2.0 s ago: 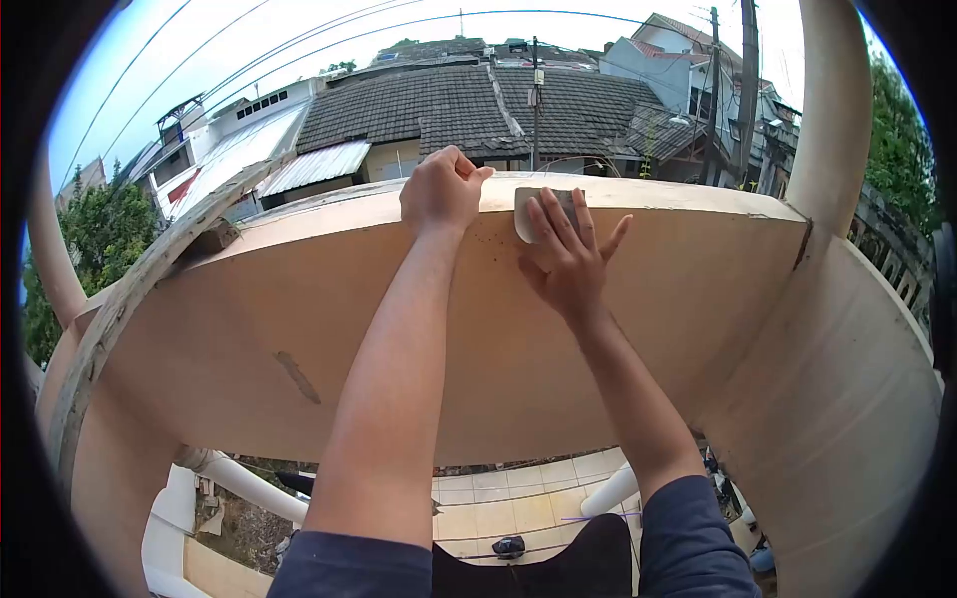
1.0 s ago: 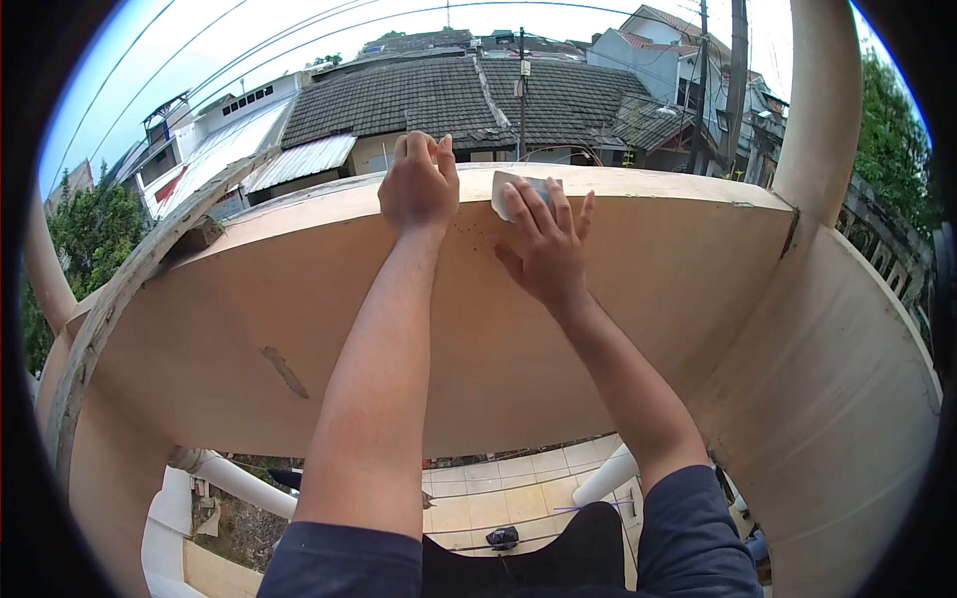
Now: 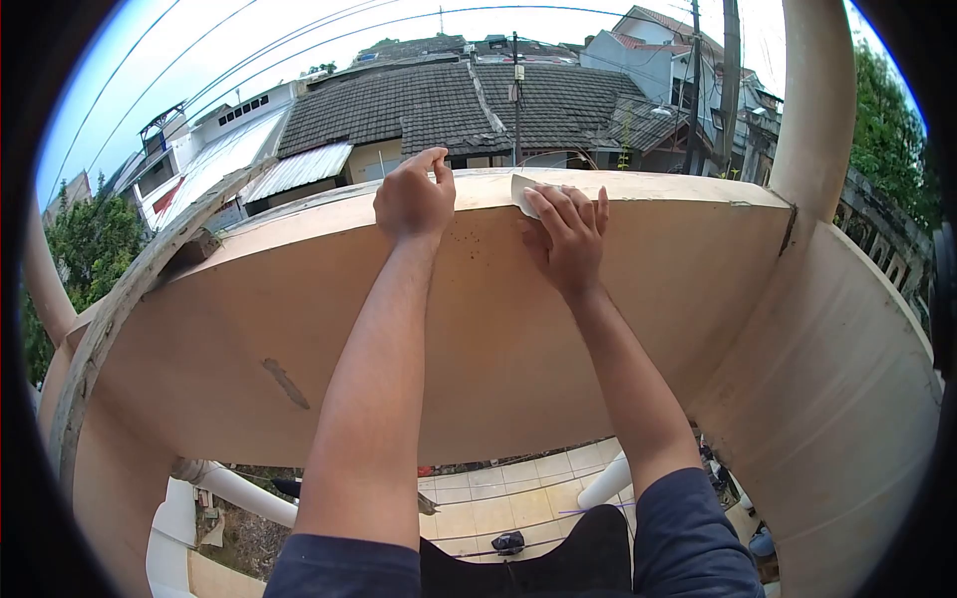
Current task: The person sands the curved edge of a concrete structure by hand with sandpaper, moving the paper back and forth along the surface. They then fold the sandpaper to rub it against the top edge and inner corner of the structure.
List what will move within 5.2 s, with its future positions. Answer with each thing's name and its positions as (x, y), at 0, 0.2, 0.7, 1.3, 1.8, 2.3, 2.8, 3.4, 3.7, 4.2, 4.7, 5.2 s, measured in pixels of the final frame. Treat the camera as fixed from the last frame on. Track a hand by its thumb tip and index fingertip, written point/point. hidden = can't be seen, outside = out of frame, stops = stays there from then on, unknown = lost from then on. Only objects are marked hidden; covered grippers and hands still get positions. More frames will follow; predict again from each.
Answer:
small sheet of sandpaper: (537, 196) (536, 195) (552, 196) (551, 198) (539, 200) (528, 205) (537, 195) (532, 204) (555, 204) (549, 203) (555, 203) (532, 209)
right hand: (518, 225)/(529, 194) (515, 225)/(529, 193) (519, 234)/(541, 193) (524, 228)/(542, 193) (524, 232)/(538, 196) (534, 222)/(529, 203) (539, 209)/(540, 187) (489, 234)/(508, 192) (524, 223)/(542, 189) (508, 229)/(535, 192) (515, 226)/(547, 191) (492, 243)/(525, 199)

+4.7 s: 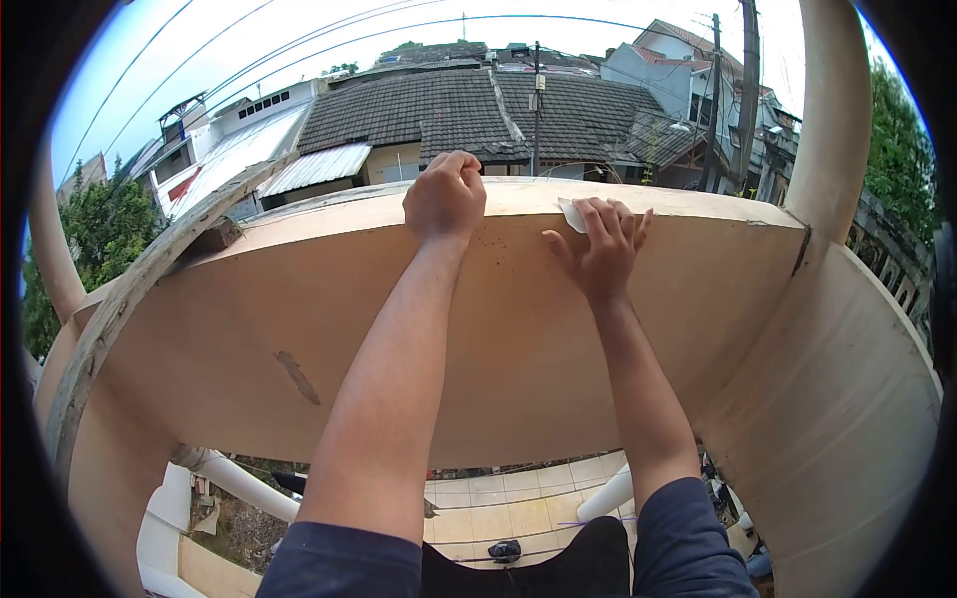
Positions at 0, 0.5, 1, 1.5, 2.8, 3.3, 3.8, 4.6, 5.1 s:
small sheet of sandpaper: (582, 214) (560, 219) (567, 220) (560, 218) (572, 215) (571, 214) (578, 214) (577, 216) (592, 215)
right hand: (542, 235)/(575, 202) (519, 250)/(553, 209) (529, 245)/(558, 209) (531, 241)/(550, 208) (546, 233)/(567, 204) (548, 230)/(568, 202) (554, 224)/(579, 200) (558, 229)/(578, 204) (571, 227)/(593, 205)

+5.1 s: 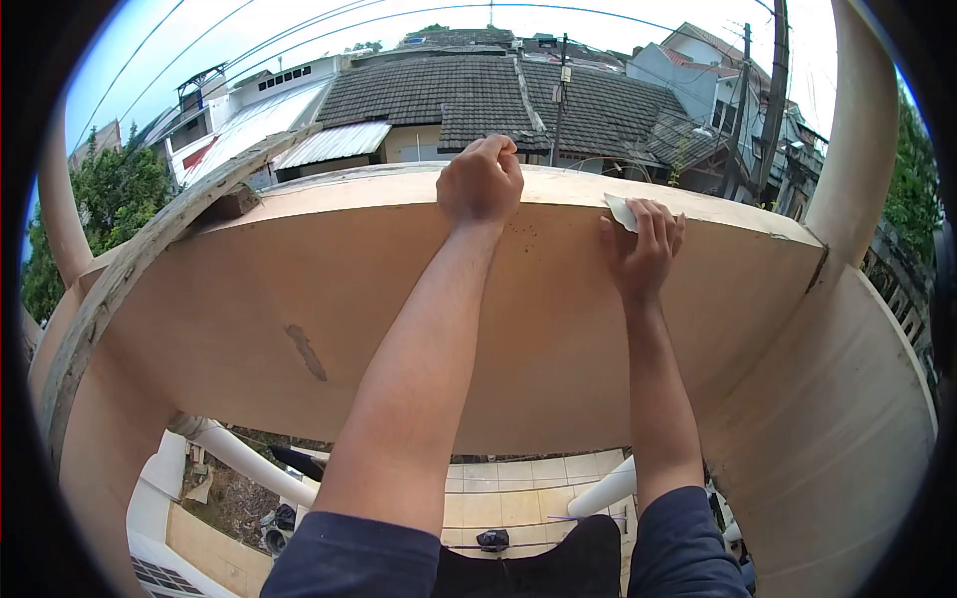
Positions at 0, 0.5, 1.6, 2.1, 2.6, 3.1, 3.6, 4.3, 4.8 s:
small sheet of sandpaper: (625, 212) (621, 212) (606, 208) (620, 207) (632, 204) (596, 202) (595, 204) (567, 226) (606, 211)
left hand: (503, 149)/(507, 148) (503, 149)/(507, 139) (524, 141)/(498, 175) (523, 162)/(513, 166) (534, 161)/(511, 173) (520, 135)/(496, 162) (527, 169)/(512, 171) (517, 145)/(501, 163) (523, 173)/(515, 172)
right hand: (603, 222)/(627, 202) (599, 227)/(624, 203) (591, 224)/(609, 203) (614, 224)/(612, 202) (621, 222)/(616, 203) (589, 221)/(587, 202) (588, 218)/(589, 202) (571, 245)/(564, 222) (602, 224)/(603, 202)

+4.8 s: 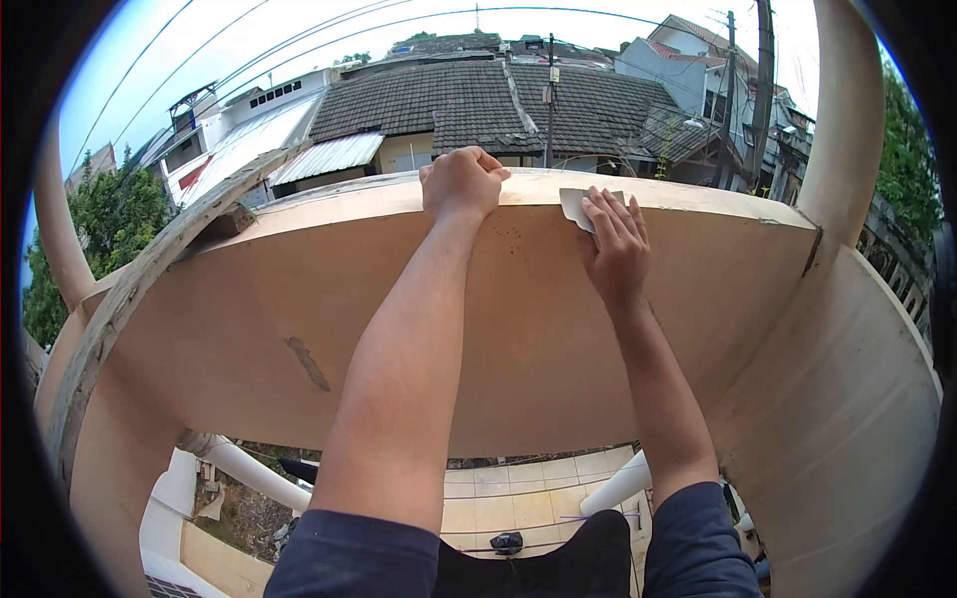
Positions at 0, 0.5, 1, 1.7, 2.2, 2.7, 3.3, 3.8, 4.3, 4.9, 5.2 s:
small sheet of sandpaper: (588, 208) (577, 208) (592, 205) (593, 205) (587, 209) (586, 208) (602, 208) (577, 214) (609, 208) (600, 208) (599, 207)
left hand: (505, 177)/(496, 176) (498, 151)/(481, 170) (503, 172)/(495, 176) (487, 159)/(489, 158) (486, 164)/(490, 161) (484, 166)/(490, 165) (485, 166)/(486, 160) (487, 162)/(486, 157) stops
right hand: (585, 221)/(584, 199) (585, 219)/(568, 196) (591, 217)/(579, 195) (582, 211)/(579, 191) (576, 218)/(572, 193) (575, 218)/(573, 191) (590, 213)/(588, 188) (564, 222)/(559, 199) (591, 209)/(593, 190) stops

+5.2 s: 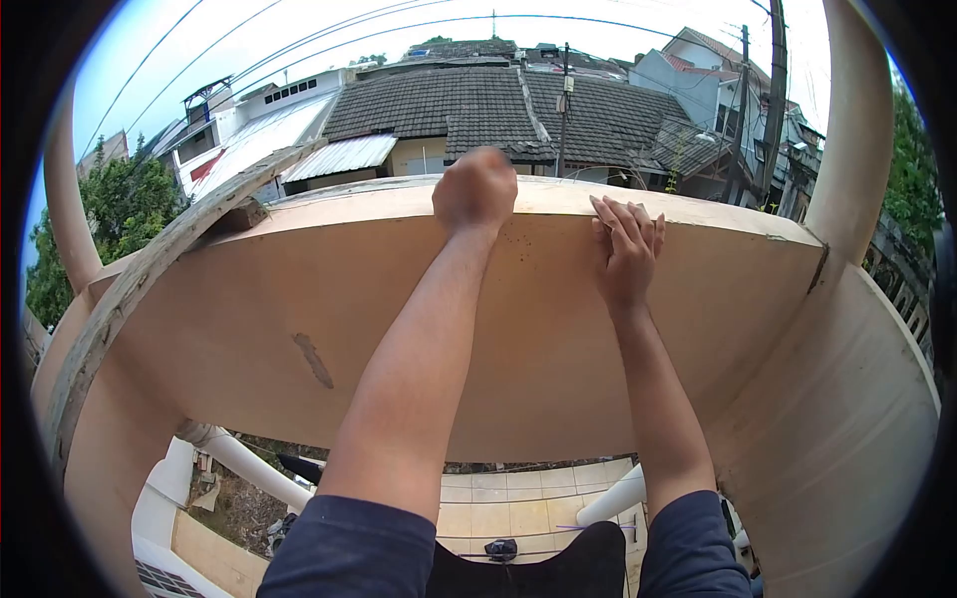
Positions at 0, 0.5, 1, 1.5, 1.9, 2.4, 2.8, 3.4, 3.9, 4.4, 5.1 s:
small sheet of sandpaper: (609, 218) (591, 224) (621, 211) (621, 210) (620, 212) (621, 212) (621, 212) (621, 212) (623, 213) (581, 214) (520, 210)
left hand: (498, 166)/(497, 160) (501, 163)/(496, 157) (497, 157)/(498, 152) (509, 179)/(506, 175) (513, 177)/(508, 172) (508, 172)/(500, 160) (513, 173)/(507, 170) (490, 170)/(499, 151) (462, 210)/(470, 167) (552, 244)/(576, 207) (484, 217)/(481, 212)
right hand: (595, 221)/(597, 199) (584, 231)/(580, 208) (609, 216)/(611, 199) (608, 215)/(610, 201) (608, 215)/(611, 201) (610, 214)/(612, 202) (608, 215)/(612, 203) (606, 215)/(612, 198) (608, 217)/(608, 195) (565, 219)/(604, 159) (561, 225)/(542, 207)

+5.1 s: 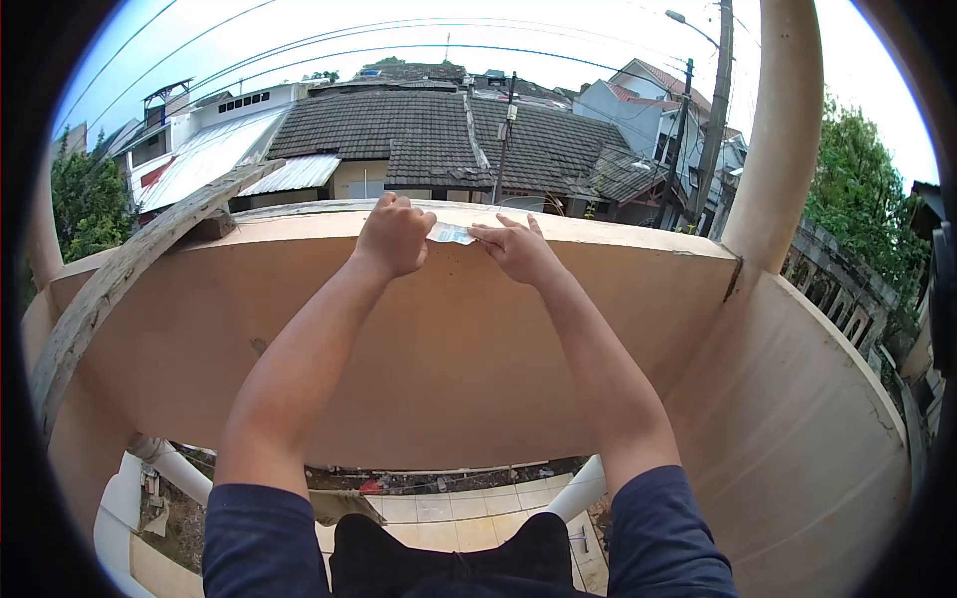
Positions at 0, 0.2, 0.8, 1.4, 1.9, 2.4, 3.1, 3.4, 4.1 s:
small sheet of sandpaper: (450, 233) (437, 231) (398, 223) (372, 224) (351, 225) (369, 231) (356, 232) stops
left hand: (421, 238)/(419, 234) (440, 248)/(454, 224) (431, 256)/(420, 227) (410, 246)/(401, 228) (369, 245)/(375, 230) (375, 246)/(387, 227) (375, 252)/(380, 235) (379, 243)/(378, 224) (375, 244)/(373, 219)
right hand: (484, 245)/(469, 231) (465, 244)/(453, 229) (454, 195)/(474, 210) (450, 201)/(478, 214) (451, 204)/(483, 199) (454, 196)/(486, 185) (455, 196)/(489, 190) (453, 198)/(481, 201) (451, 205)/(476, 216)

